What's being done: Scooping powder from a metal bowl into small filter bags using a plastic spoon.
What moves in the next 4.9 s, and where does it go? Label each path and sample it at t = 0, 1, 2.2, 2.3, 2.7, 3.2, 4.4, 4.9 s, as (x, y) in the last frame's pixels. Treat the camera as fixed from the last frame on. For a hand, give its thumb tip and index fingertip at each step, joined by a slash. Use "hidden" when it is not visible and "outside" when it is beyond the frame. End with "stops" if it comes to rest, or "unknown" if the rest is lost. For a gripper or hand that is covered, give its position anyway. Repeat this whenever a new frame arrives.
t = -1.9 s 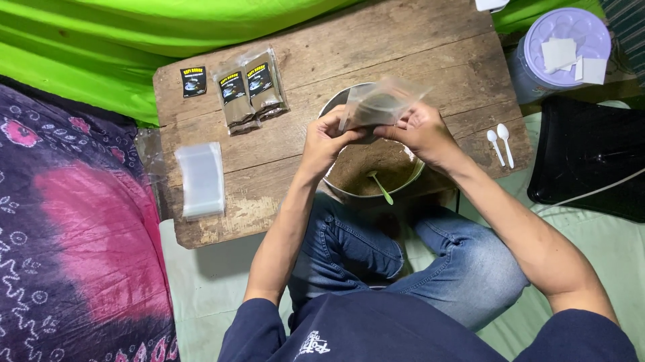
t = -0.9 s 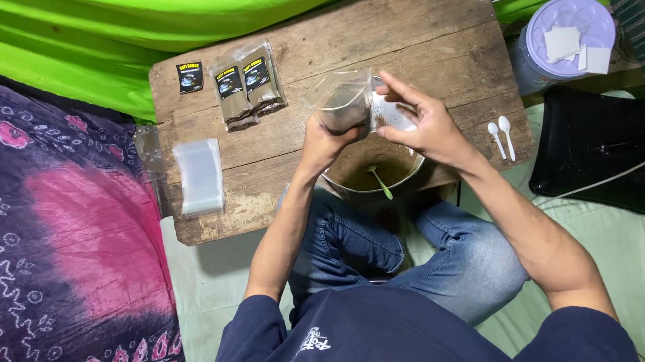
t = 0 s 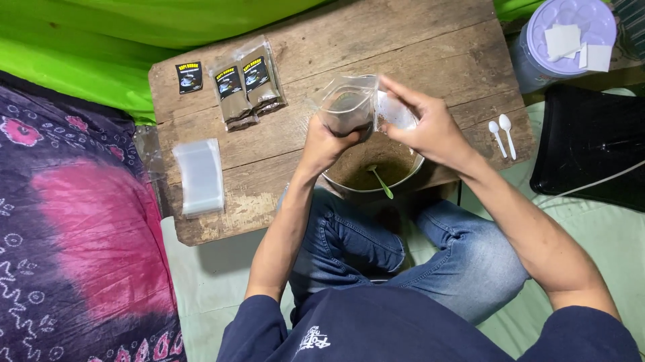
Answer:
clear plastic pouch with brown powder: (349, 107) (389, 94) (316, 94) (316, 97) (319, 103) (326, 109) (334, 112) (342, 114)
long spoon with pale green handle: (382, 182) (382, 182) (382, 182) (377, 183) (375, 179) (396, 161) (395, 152) (435, 87)
left hand: (370, 139)/(355, 102) (364, 118)/(336, 84) (361, 112)/(316, 74) (360, 111)/(306, 69) (362, 119)/(315, 75) (368, 128)/(325, 79) (371, 125)/(334, 83) (371, 126)/(347, 92)
right hand: (385, 130)/(379, 77) (380, 106)/(398, 111) (392, 205)/(382, 176) (393, 195)/(389, 184) (382, 191)/(378, 184) (400, 157)/(397, 150) (392, 144)/(391, 141) (452, 77)/(459, 57)

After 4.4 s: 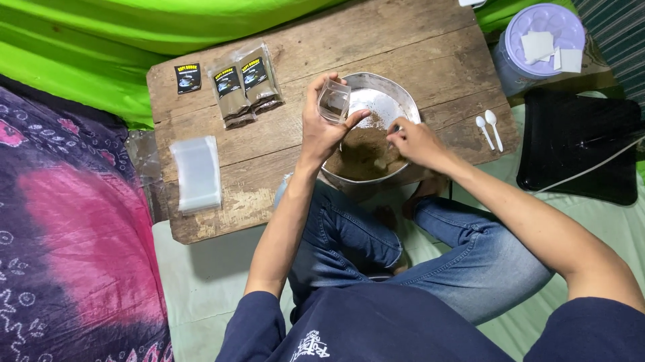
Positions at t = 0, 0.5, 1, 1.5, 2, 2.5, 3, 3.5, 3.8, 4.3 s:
clear plastic pouch with brown powder: (335, 102) (342, 103) (362, 112) (343, 103) (344, 109) (337, 102) (360, 111) (358, 112) (347, 109) (344, 108)
long spoon with pale green handle: (391, 144) (430, 76) (382, 100) (395, 148) (382, 149) (413, 104) (384, 94) (383, 96) (402, 112) (393, 142)
left hand: (371, 113)/(335, 73) (371, 115)/(347, 81) (387, 133)/(363, 86) (368, 111)/(343, 78) (373, 115)/(345, 84) (365, 107)/(336, 77) (387, 132)/(356, 86) (395, 140)/(358, 84) (378, 114)/(353, 88) (376, 119)/(345, 85)
right hand: (388, 138)/(386, 135) (445, 68)/(452, 49) (390, 91)/(393, 80) (394, 141)/(393, 137) (382, 147)/(380, 142) (417, 100)/(420, 86) (398, 84)/(401, 73) (403, 89)/(418, 77) (405, 101)/(406, 97) (394, 141)/(390, 133)

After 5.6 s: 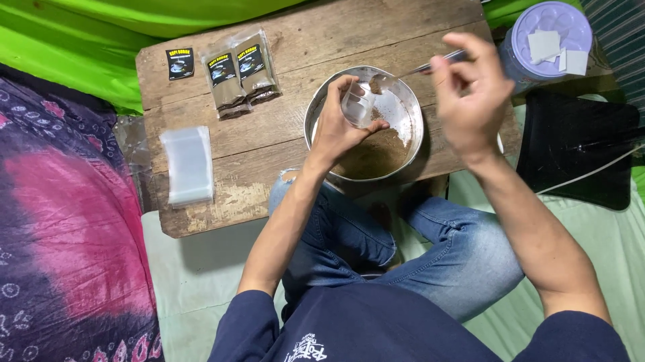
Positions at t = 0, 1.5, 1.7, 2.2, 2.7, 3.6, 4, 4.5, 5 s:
clear plastic pouch with brown powder: (358, 105) (351, 105) (346, 103) (340, 97) (359, 108) (322, 110) (340, 106) stops
long spoon with pale green handle: (415, 70) (379, 145) (374, 147) (408, 91) (375, 106) (405, 127) (384, 147) (383, 146) (400, 117)
left hand: (388, 130)/(356, 78) (383, 124)/(350, 79) (380, 120)/(344, 75) (376, 118)/(337, 70) (389, 129)/(354, 78) (345, 97)/(323, 79) (374, 110)/(335, 75) (380, 120)/(338, 77) (378, 119)/(339, 74)
right hand: (436, 57)/(449, 36) (382, 146)/(379, 140) (376, 149)/(373, 148) (426, 84)/(428, 67) (379, 105)/(373, 95) (412, 120)/(410, 116) (385, 142)/(384, 136) (387, 141)/(385, 135) (412, 108)/(410, 101)

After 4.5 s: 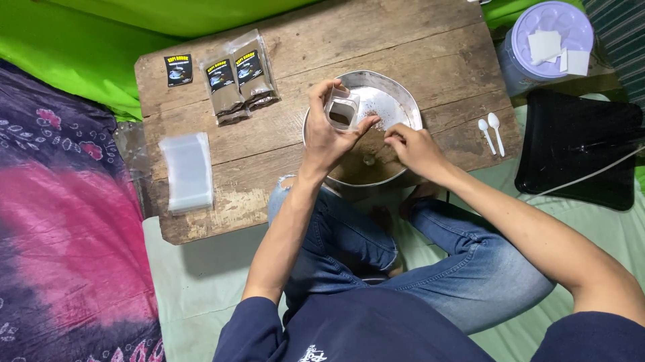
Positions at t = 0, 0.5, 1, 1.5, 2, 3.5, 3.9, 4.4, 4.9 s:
clear plastic pouch with brown powder: (342, 111) (342, 107) (347, 108) (360, 115) (361, 116) (346, 114) (342, 109) stops
long spoon with pale green handle: (382, 148) (399, 119) (426, 82) (385, 108) (390, 103) (368, 155) (366, 144) (365, 157) (364, 168)
left hand: (379, 122)/(337, 80) (378, 121)/(338, 77) (379, 123)/(342, 80) (382, 131)/(356, 85) (377, 133)/(360, 88) (370, 116)/(345, 85) stops
right hand: (387, 142)/(384, 137) (411, 109)/(409, 103) (445, 81)/(450, 72) (401, 107)/(397, 105) (411, 97)/(408, 93) (371, 157)/(369, 155) (382, 150)/(380, 147) (381, 162)/(382, 158) (370, 170)/(374, 170)

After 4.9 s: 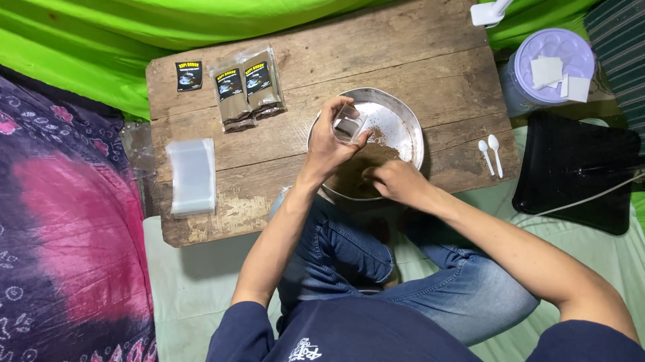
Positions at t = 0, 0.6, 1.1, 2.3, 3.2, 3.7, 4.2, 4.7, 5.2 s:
clear plastic pouch with brown powder: (348, 124) (354, 125) (340, 116) (334, 118) (336, 119) (355, 125) (344, 118) stops
long spoon with pale green handle: (367, 180) (370, 171) (383, 166) (376, 142) (402, 122) (374, 118) (385, 156) (377, 146) (375, 151)
left hand: (371, 134)/(350, 100) (378, 136)/(358, 103) (369, 123)/(343, 92) (366, 130)/(335, 96) (367, 130)/(336, 95) (382, 145)/(353, 99) (376, 136)/(343, 90) stops
right hand: (373, 182)/(377, 183) (380, 178)/(382, 177) (391, 164)/(383, 163) (380, 135)/(375, 135) (415, 115)/(413, 109) (379, 118)/(378, 110) (390, 146)/(383, 149) (381, 142)/(378, 139) (377, 152)/(375, 153)

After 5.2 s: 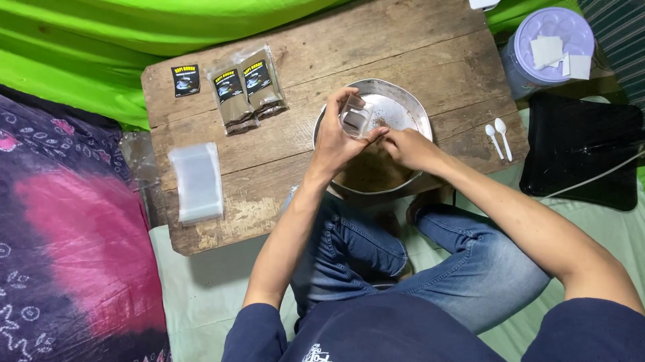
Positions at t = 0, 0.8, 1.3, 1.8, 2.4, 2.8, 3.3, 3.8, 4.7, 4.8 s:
clear plastic pouch with brown powder: (355, 117) (352, 114) (370, 120) (350, 115) (352, 116) (353, 117) (356, 118) (360, 117) stops
long spoon with pale green handle: (383, 147) (431, 87) (385, 116) (415, 107) (386, 159) (385, 156) (394, 145) (403, 142) stops
left hand: (387, 131)/(355, 89) (385, 134)/(351, 88) (392, 137)/(367, 92) (382, 118)/(356, 92) (384, 122)/(352, 92) (385, 125)/(354, 91) (387, 129)/(356, 92) (392, 131)/(359, 92) (393, 141)/(361, 94) (393, 140)/(362, 93)
right hand: (386, 148)/(383, 148) (447, 78)/(448, 67) (389, 114)/(386, 107) (421, 96)/(421, 94) (394, 163)/(388, 157) (393, 160)/(387, 154) (397, 146)/(394, 141) (405, 137)/(405, 135) (409, 134)/(410, 134) (408, 146)/(407, 143)

